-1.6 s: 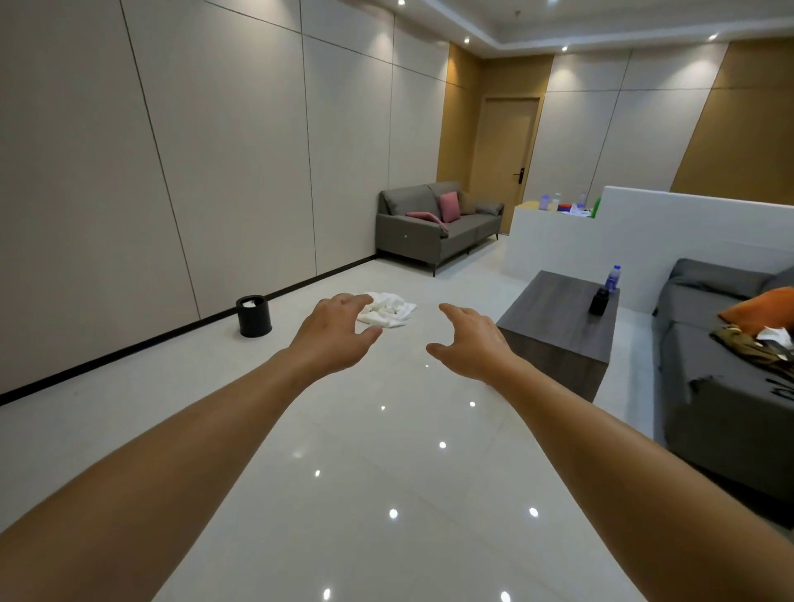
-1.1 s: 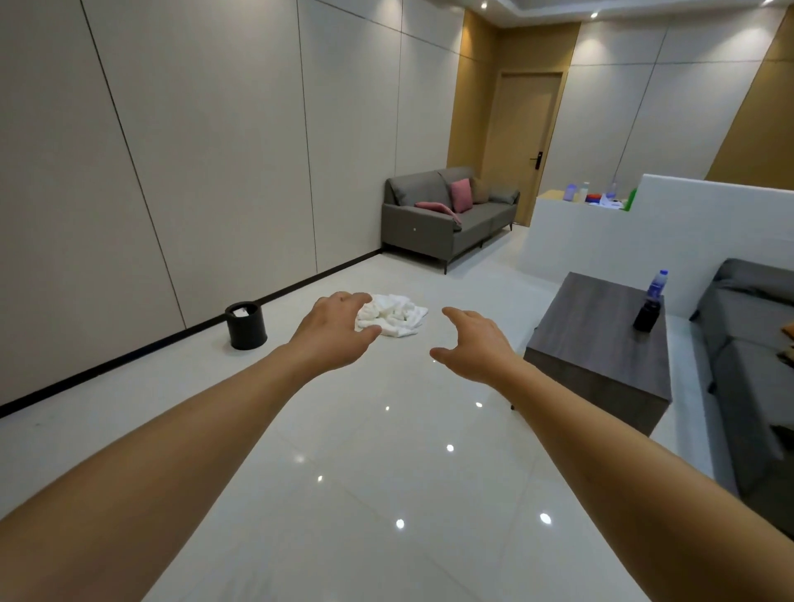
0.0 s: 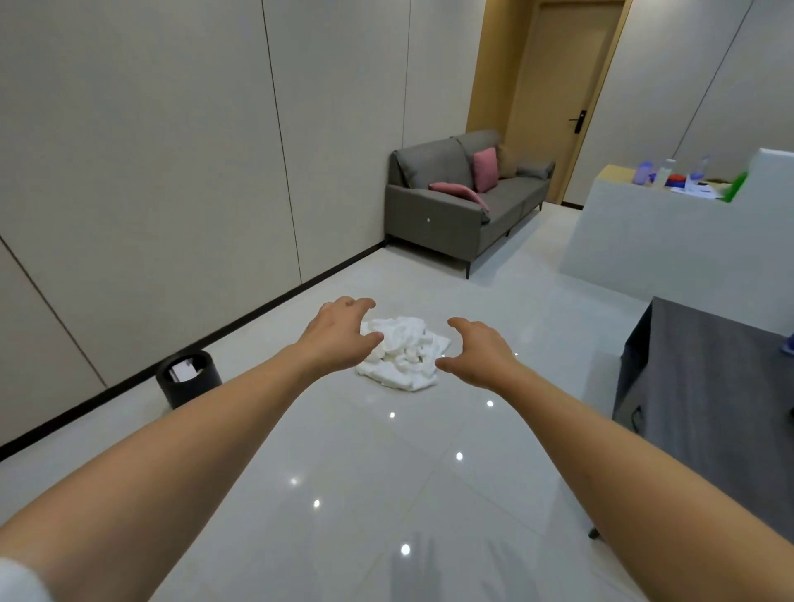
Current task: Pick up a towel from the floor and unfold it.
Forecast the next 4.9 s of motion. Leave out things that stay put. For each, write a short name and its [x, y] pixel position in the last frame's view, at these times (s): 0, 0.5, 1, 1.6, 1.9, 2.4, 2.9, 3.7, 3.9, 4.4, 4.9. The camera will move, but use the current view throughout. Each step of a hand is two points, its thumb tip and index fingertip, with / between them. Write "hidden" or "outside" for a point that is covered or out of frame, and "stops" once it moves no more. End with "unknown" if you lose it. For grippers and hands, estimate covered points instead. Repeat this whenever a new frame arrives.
white towel: hidden hidden hidden hidden hidden [413, 349] [411, 288] [431, 182] [432, 187] [472, 212] [569, 314]
left hand: [378, 331]/[370, 299] [376, 272]/[371, 258] [380, 265]/[375, 261] [374, 292]/[371, 292] [383, 333]/[380, 334] [389, 359]/[386, 360] [406, 298]/[403, 296] [441, 158]/[445, 165] [450, 155]/[451, 164] [505, 169]/[511, 174] [622, 255]/[624, 259]
right hand: [438, 361]/[450, 320] [416, 293]/[426, 275] [413, 283]/[419, 277] [396, 308]/[404, 310] [397, 344]/[403, 346] [410, 350]/[412, 355] [418, 280]/[415, 284] [444, 158]/[444, 160] [453, 156]/[454, 157] [521, 173]/[515, 180] [655, 267]/[631, 281]

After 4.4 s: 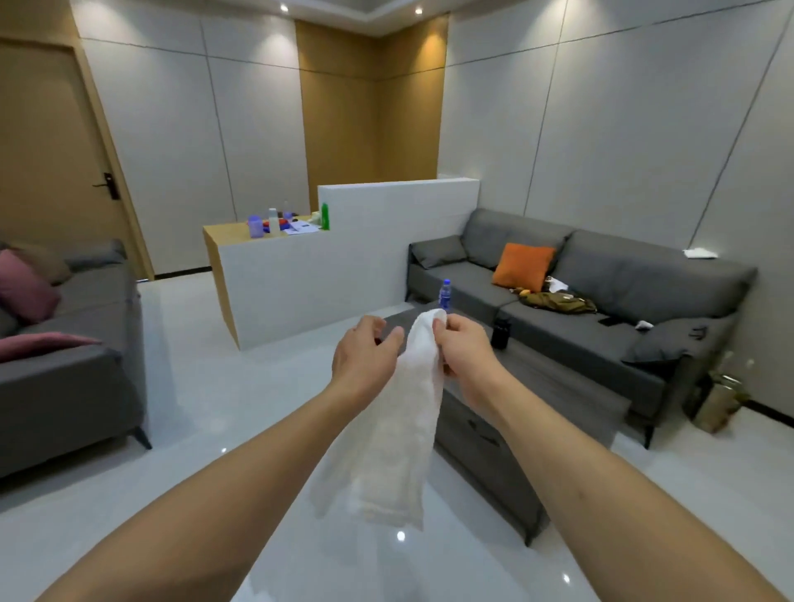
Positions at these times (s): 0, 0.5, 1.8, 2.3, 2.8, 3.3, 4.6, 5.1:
white towel: [391, 428] [746, 477] outside [710, 312] [593, 295] [535, 292] [573, 361] [566, 373]
left hand: [398, 327]/[387, 325] [679, 365]/[695, 369] outside [699, 248]/[695, 249] [548, 240]/[549, 246] [487, 241]/[485, 244] [576, 397]/[576, 400] [526, 371]/[526, 376]
right hand: [434, 321]/[422, 334] [737, 363]/[734, 390] outside [696, 248]/[701, 257] [600, 262]/[603, 266] [538, 240]/[541, 244] [624, 365]/[623, 369] [571, 346]/[574, 349]

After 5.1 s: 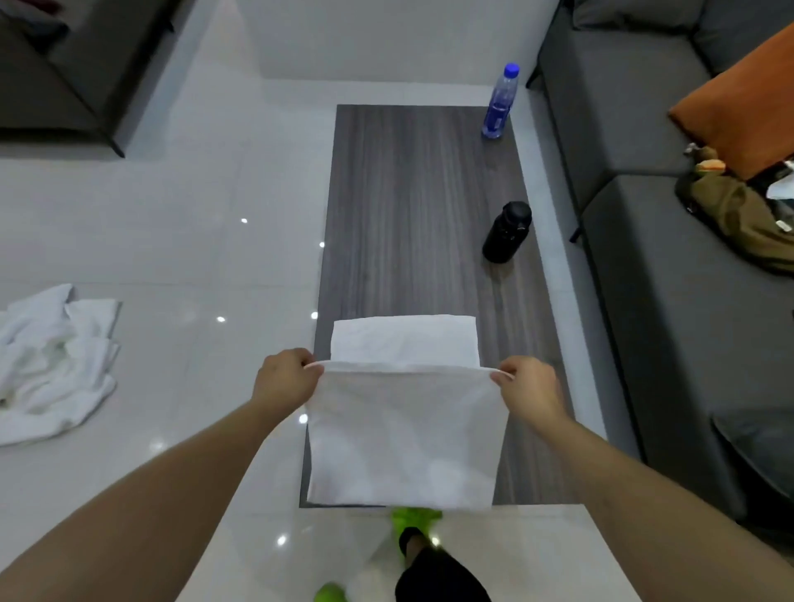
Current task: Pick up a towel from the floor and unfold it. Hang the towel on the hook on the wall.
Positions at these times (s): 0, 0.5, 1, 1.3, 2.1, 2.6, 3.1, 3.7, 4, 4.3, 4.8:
white towel: [407, 416] [407, 376] [403, 377] [392, 411] [68, 422] hidden hidden hidden hidden hidden hidden
left hand: [315, 363]/[315, 370] [349, 384]/[334, 376] [327, 452]/[320, 462] [298, 457]/[296, 455] outside unknown
right hand: [498, 372]/[498, 380] [477, 386]/[482, 389] [464, 450]/[467, 456] [478, 470]/[476, 460] [237, 298]/[240, 222] unknown

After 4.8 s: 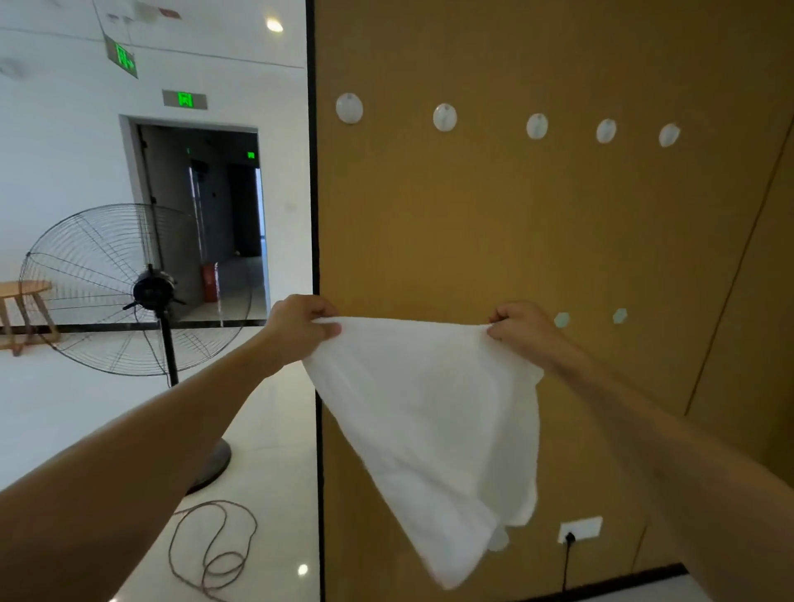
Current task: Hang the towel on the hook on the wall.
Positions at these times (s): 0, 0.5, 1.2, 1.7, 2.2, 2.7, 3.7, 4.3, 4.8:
white towel: [440, 422] [423, 321] [372, 218] [359, 204] [350, 207] [354, 207] [356, 227] [329, 196] hidden
left hand: [338, 324]/[341, 324] [343, 248]/[359, 250] [331, 115]/[329, 114] [321, 105]/[333, 97] [343, 123]/[347, 126] [346, 122]/[348, 109] [344, 174]/[332, 157] [371, 203]/[368, 178] [760, 407]/[769, 361]
right hand: [493, 331]/[495, 338] [447, 239]/[453, 249] [398, 117]/[394, 114] [380, 109]/[364, 97] [359, 113]/[349, 121] [355, 114]/[348, 105] [367, 177]/[366, 169] [402, 222]/[420, 198] outside

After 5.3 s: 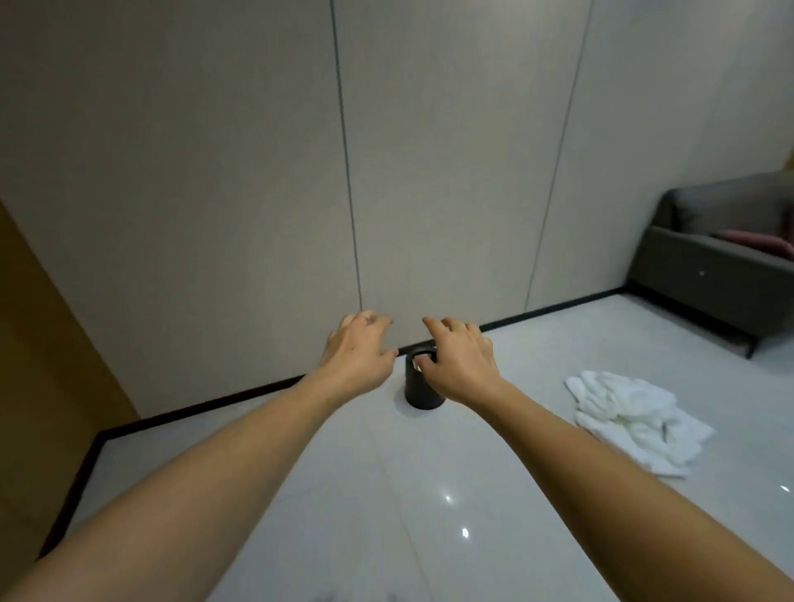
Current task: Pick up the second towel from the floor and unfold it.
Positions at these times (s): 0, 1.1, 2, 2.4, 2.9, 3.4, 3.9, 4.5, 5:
white towel: hidden hidden hidden [635, 402] [674, 327] [752, 243] [730, 245] outside outside
left hand: [395, 345]/[389, 314] [619, 328]/[618, 320] [620, 377]/[617, 375] [614, 397]/[611, 396] [673, 329]/[668, 327] [761, 228]/[765, 233] outside outside outside
right hand: [416, 353]/[426, 315] [653, 357]/[670, 358] [638, 391]/[645, 399] [641, 404]/[638, 407] [675, 317]/[677, 317] [766, 248]/[768, 251] [790, 218]/outside outside outside

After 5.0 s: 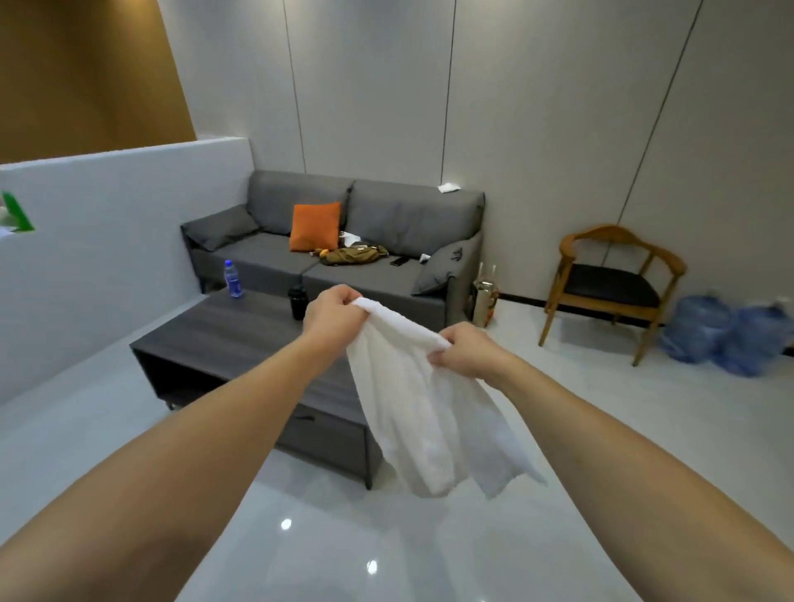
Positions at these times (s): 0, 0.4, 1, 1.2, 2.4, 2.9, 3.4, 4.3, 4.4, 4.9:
white towel: [422, 403] [469, 343] [457, 245] [451, 234] [297, 231] [277, 201] [338, 283] [356, 354] [356, 360] [356, 365]
left hand: [361, 307]/[367, 301] [458, 263]/[461, 269] [453, 203]/[460, 198] [448, 180]/[444, 183] [227, 183]/[229, 183] [231, 186]/[233, 187] [337, 318]/[341, 317] [314, 372]/[316, 376] [310, 378]/[312, 383] [312, 386]/[311, 389]
right hand: [428, 359]/[427, 360] [477, 293]/[486, 292] [467, 210]/[467, 207] [451, 195]/[442, 189] [291, 180]/[295, 185] [299, 178]/[298, 184] [377, 277]/[375, 283] [349, 329]/[348, 332] [350, 336]/[348, 339] [346, 343]/[342, 346]

